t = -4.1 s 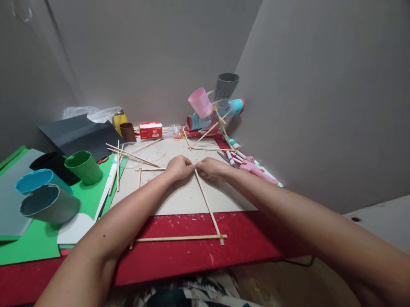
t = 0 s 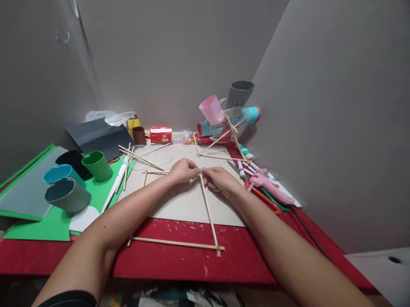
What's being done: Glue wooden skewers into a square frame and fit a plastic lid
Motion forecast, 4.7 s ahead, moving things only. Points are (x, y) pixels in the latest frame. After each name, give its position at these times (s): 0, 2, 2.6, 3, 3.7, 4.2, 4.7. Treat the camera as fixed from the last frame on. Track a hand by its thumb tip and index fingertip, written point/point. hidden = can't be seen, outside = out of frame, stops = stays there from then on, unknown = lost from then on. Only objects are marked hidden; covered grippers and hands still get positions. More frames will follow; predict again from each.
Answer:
right hand: (201, 169)/(204, 178) (201, 173)/(206, 183) (199, 172)/(201, 179) (202, 173)/(207, 181) (207, 169)/(204, 177) (204, 176)/(207, 184) (209, 171)/(210, 179)

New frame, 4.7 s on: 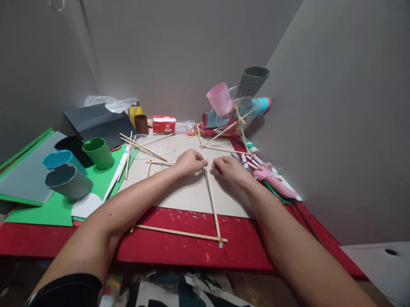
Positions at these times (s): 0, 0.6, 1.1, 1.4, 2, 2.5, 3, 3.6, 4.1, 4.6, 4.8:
wooden skewer: (129, 155) (129, 155) (129, 155) (129, 155) (129, 155) (129, 155) (129, 155) (129, 155) (129, 155) (126, 143) (125, 147)
left hand: (207, 163)/(204, 168) (207, 167)/(205, 171) (207, 165)/(205, 169) (206, 167)/(205, 171) (206, 166)/(203, 171) (206, 166)/(203, 169) (206, 164)/(203, 168) (183, 153)/(183, 155) (146, 155)/(153, 151) (154, 160)/(153, 153) (151, 152)/(151, 149)

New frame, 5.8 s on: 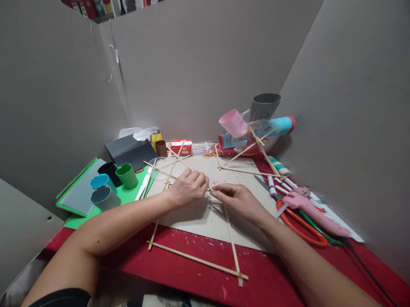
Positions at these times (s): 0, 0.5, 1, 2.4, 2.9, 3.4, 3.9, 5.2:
square wooden skewer frame: (195, 225) (195, 225) (195, 225) (195, 225) (195, 225) (195, 225) (195, 225) (198, 216)
wooden skewer: (186, 166) (195, 170) (198, 173) (193, 199) (173, 177) (161, 164) (163, 167) (163, 167)
wooden skewer: (174, 166) (184, 169) (162, 201) (171, 201) (157, 184) (149, 175) (150, 172) (150, 172)
left hand: (203, 184)/(205, 179) (204, 193)/(211, 185) (177, 184)/(177, 180) (190, 187)/(188, 189) unknown
right hand: (211, 192)/(209, 196) (213, 195)/(213, 201) (211, 198)/(220, 206) (196, 210)/(210, 222) (200, 209)/(206, 219) (211, 202)/(218, 213) (222, 205)/(230, 215) (230, 197)/(232, 205)

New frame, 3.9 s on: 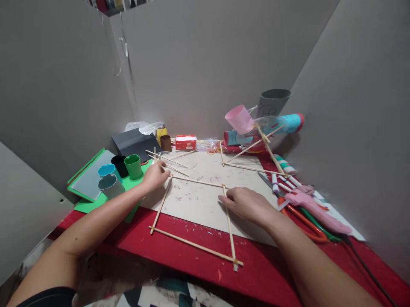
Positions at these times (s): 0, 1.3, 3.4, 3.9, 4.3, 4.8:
square wooden skewer frame: (196, 213) (199, 206) (204, 209) stops
left hand: (168, 171)/(166, 166) (172, 177)/(172, 178) (175, 183)/(175, 186) (174, 184)/(175, 187) stops
right hand: (223, 196)/(230, 207) (231, 190)/(233, 198) unknown

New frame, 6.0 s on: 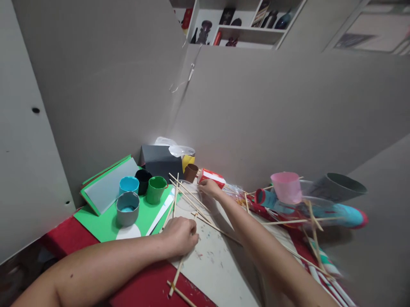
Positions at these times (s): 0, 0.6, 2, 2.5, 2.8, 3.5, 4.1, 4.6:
clear round plastic lid: (201, 197) (202, 197) (209, 174) (205, 182) (197, 191) (192, 193) (193, 195) (192, 197)
clear round plastic lid: hidden hidden (209, 198) (209, 198) (209, 198) (209, 198) (213, 192) (220, 186)
left hand: (196, 236)/(194, 237) (197, 237)/(194, 238) (196, 235)/(195, 237) (207, 211)/(200, 203) (200, 201)/(200, 204) (197, 202)/(195, 204) (197, 205)/(196, 207) (196, 206)/(196, 207)
right hand: (196, 185)/(197, 183) (194, 186)/(195, 185) (225, 166)/(225, 171) (230, 176)/(229, 182) (223, 182)/(221, 191) (214, 194)/(215, 192) (214, 188)/(214, 187) (222, 179)/(221, 179)

